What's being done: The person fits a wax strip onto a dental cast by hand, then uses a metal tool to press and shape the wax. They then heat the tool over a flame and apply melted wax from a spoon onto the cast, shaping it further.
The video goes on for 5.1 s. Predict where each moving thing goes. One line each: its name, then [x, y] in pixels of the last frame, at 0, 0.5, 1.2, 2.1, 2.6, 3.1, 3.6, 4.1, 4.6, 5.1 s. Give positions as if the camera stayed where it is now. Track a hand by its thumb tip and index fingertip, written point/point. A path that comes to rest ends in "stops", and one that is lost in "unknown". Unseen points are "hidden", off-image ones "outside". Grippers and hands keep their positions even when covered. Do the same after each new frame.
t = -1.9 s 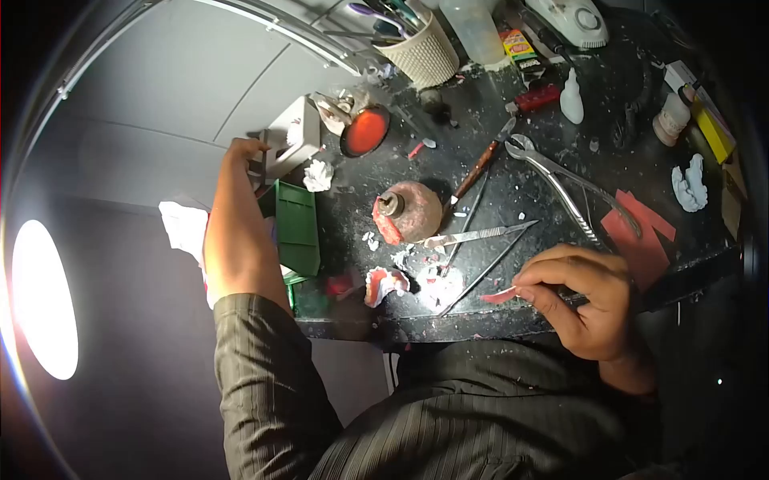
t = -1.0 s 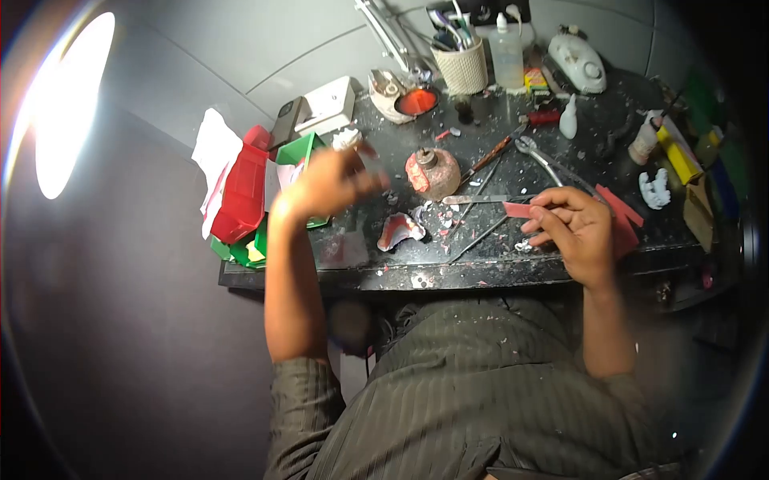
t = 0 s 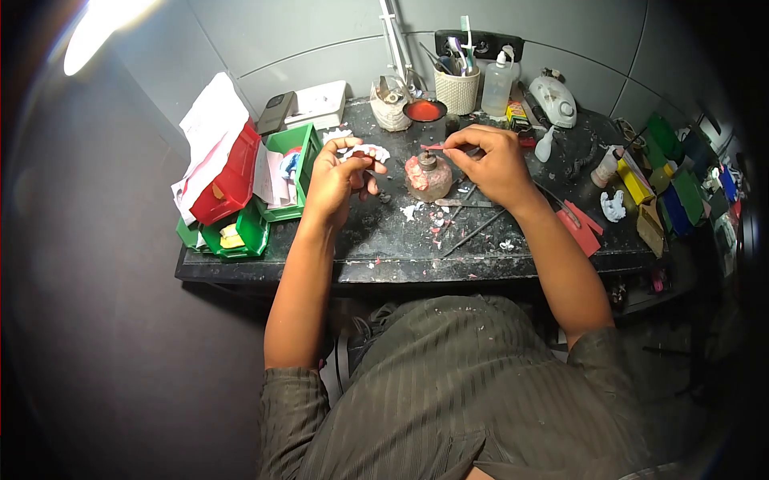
pink and white dental cast: [365, 154] [368, 155] [413, 234] [406, 220] [407, 208] [389, 187] [385, 179] [396, 176] [394, 171] [396, 180]
pink wax strip: [434, 148] [430, 147] [427, 184] [425, 198] [437, 159] [428, 146] [435, 140] [430, 144] [444, 141] [412, 180]
left hand: [367, 158]/[360, 143] [369, 159]/[366, 142] [426, 205]/[435, 207] [410, 198]/[412, 213] [406, 182]/[411, 192] [381, 159]/[387, 176] [371, 154]/[392, 172] [378, 162]/[397, 168] [383, 171]/[403, 155] [398, 182]/[416, 175]
right hand: [452, 151]/[451, 143] [449, 149]/[446, 143] [445, 182]/[440, 176] [443, 198]/[447, 198] [452, 162]/[453, 161] [446, 147]/[447, 143] [453, 146]/[455, 145] [446, 142]/[443, 147] [464, 141]/[457, 142] [427, 176]/[423, 173]

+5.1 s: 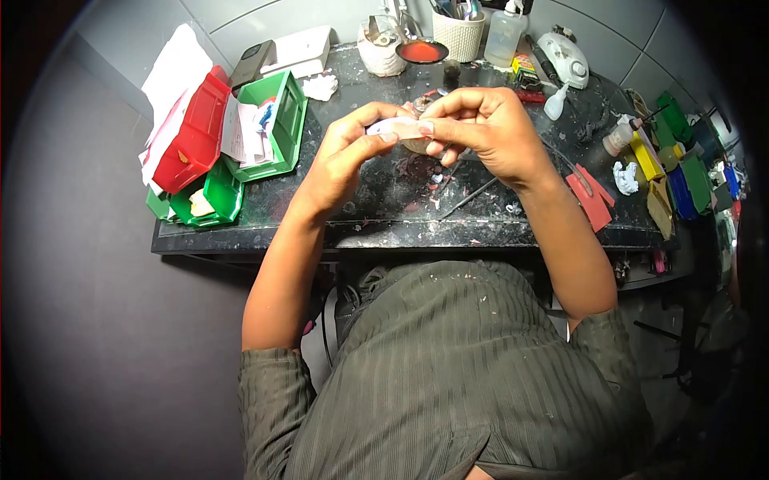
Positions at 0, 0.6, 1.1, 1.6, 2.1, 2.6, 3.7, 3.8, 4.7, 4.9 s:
pink and white dental cast: [387, 128] [385, 130] [393, 129] [389, 129] [397, 139] [402, 138] [403, 141] [403, 140] [400, 132] [401, 130]
pink wax strip: [407, 128] [401, 124] [402, 121] [394, 118] [401, 124] [408, 124] stops
left hand: [390, 130]/[412, 122] [402, 131]/[405, 121] [386, 114]/[397, 112] [383, 114]/[392, 114] [409, 128]/[409, 108] [405, 128]/[408, 118] [404, 130]/[405, 121] [405, 130]/[407, 121] [395, 122]/[411, 136] [391, 116]/[406, 134]
right hand: [427, 123]/[422, 120] [415, 125]/[419, 123] [409, 151]/[409, 113] [411, 140]/[403, 118] [424, 134]/[420, 114] [421, 129]/[419, 109] [425, 125]/[425, 110] [427, 124]/[427, 108] [436, 142]/[419, 117] [434, 143]/[415, 121]

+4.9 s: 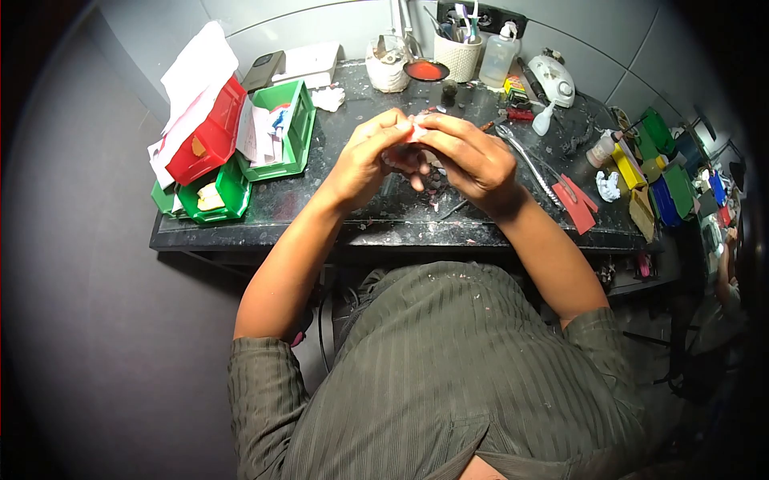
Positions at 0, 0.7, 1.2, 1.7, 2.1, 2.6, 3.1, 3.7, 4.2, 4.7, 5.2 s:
pink and white dental cast: [411, 136] [396, 161] [427, 196] [417, 207] [430, 203] [435, 221] [436, 222] [436, 218] [435, 213] [438, 214] [434, 223]
pink wax strip: [416, 127] [408, 145] [433, 188] [428, 186] [438, 199] [450, 216] [449, 217] [449, 213] [446, 208] [445, 202] [444, 202]
flat steel scalpel: hidden [482, 159] [471, 164] [517, 143] [555, 154] [523, 225] [522, 230] [520, 232] [512, 234] [506, 237] [499, 239]
left hand: [403, 123]/[414, 140] [387, 137]/[425, 152] [426, 184]/[440, 203] [411, 178]/[437, 202] [436, 202]/[447, 211] [448, 219]/[445, 219] [449, 221]/[445, 222] [446, 214]/[445, 219] [442, 209]/[447, 210] [434, 206]/[456, 211] [428, 199]/[456, 209]
right hand: [438, 148]/[425, 127] [539, 176]/[539, 168] [507, 173]/[508, 173] [535, 155]/[531, 145] [536, 167]/[528, 158] [477, 240]/[474, 218] [474, 241]/[472, 221] [476, 234]/[476, 215] [471, 228]/[473, 213] [471, 228]/[471, 215] [467, 223]/[465, 211]

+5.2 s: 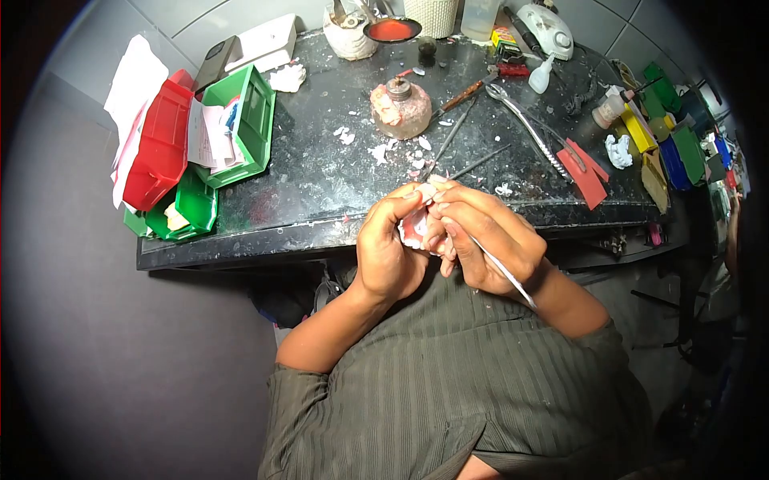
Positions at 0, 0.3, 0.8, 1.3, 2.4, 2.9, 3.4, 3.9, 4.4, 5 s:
pink and white dental cast: [416, 220] [425, 205] [426, 219] [424, 229] [426, 233] [425, 232] [426, 232] [434, 227] stops
flat steel scalpel: [493, 259] [516, 235] [531, 228] [485, 237] [481, 248] [475, 247] [477, 252] [478, 258] [507, 246] [512, 240]
left hand: [406, 191]/[441, 200] [421, 200]/[439, 217] [420, 207]/[443, 226] [411, 206]/[449, 221] [422, 208]/[443, 235] [396, 181]/[456, 210] [406, 185]/[452, 221] [431, 218]/[450, 236] [434, 213]/[450, 235] [423, 214]/[449, 230]
right hand: [455, 219]/[452, 206] [475, 207]/[470, 195] [490, 206]/[480, 176] [452, 231]/[455, 207] [472, 240]/[459, 216] [476, 223]/[458, 212] [474, 236]/[461, 221] [473, 238]/[464, 227] [475, 239]/[464, 220] [473, 240]/[464, 220]

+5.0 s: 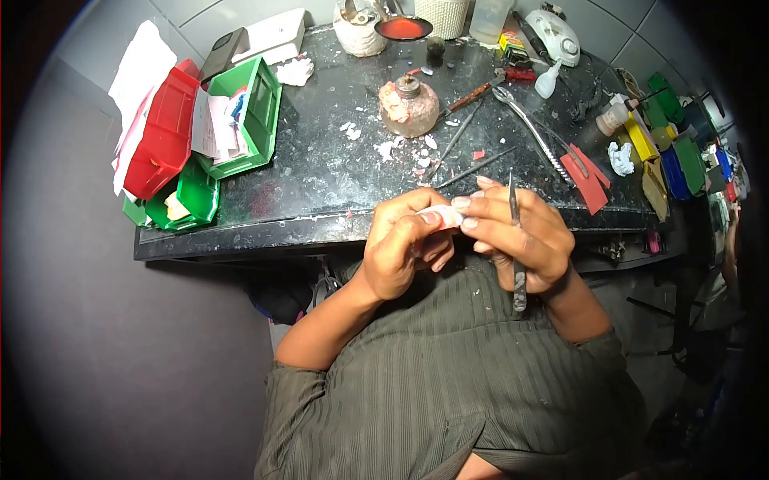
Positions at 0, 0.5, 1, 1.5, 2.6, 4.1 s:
pink and white dental cast: [441, 220] [433, 222] [426, 225] [426, 226] [439, 265] [434, 262]
flat steel scalpel: [517, 240] [491, 246] [488, 249] [495, 246] [525, 286] [530, 298]
left hand: [430, 212]/[454, 228] [421, 211]/[455, 219] [416, 209]/[453, 221] [403, 204]/[453, 222] [446, 275]/[448, 262] [443, 273]/[446, 272]
right hand: [478, 239]/[471, 218] [465, 236]/[449, 217] [459, 240]/[447, 220] [462, 230]/[456, 216] [485, 307]/[483, 278] [482, 282]/[473, 272]

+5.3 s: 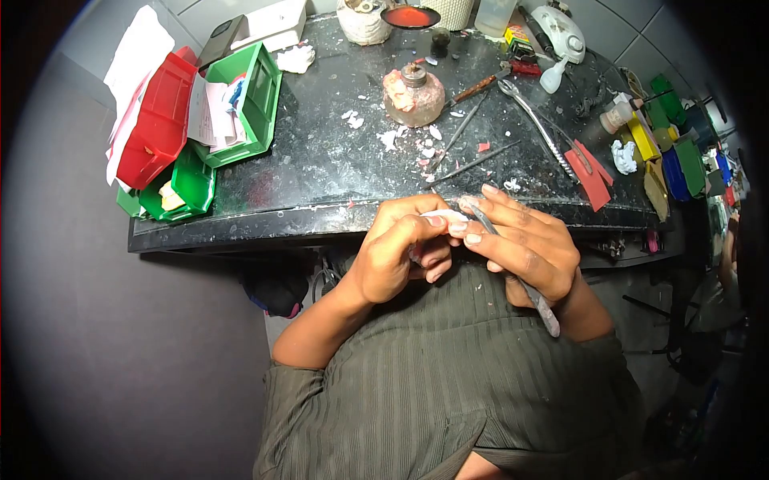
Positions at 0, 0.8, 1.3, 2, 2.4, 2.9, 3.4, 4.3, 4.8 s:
pink and white dental cast: [443, 222] [434, 229] [391, 199] [304, 38] [308, 45] [341, 98] [359, 80] [334, 65] [336, 68]
flat steel scalpel: [514, 266] [506, 245] [528, 200] [524, 127] stops
wooden-handled wax knife: [476, 88] [476, 88] [476, 88] [478, 89] [497, 67] [486, 14] [502, 25] [506, 10] [499, 11]
left hand: [434, 216]/[455, 238] [426, 200]/[452, 235] [376, 162]/[411, 190] [292, 8]/[308, 26] [298, 17]/[319, 37] [357, 68]/[358, 103] [366, 49]/[381, 78] [329, 34]/[364, 56] [332, 37]/[366, 56]
right hand: [481, 251]/[471, 232] [459, 238]/[470, 210] [518, 184]/[529, 170] [487, 99]/[467, 86] [492, 66]/[484, 65] outside/[484, 2] [506, 2]/[491, 2] [498, 7]/[490, 7] [490, 10]/[481, 9]

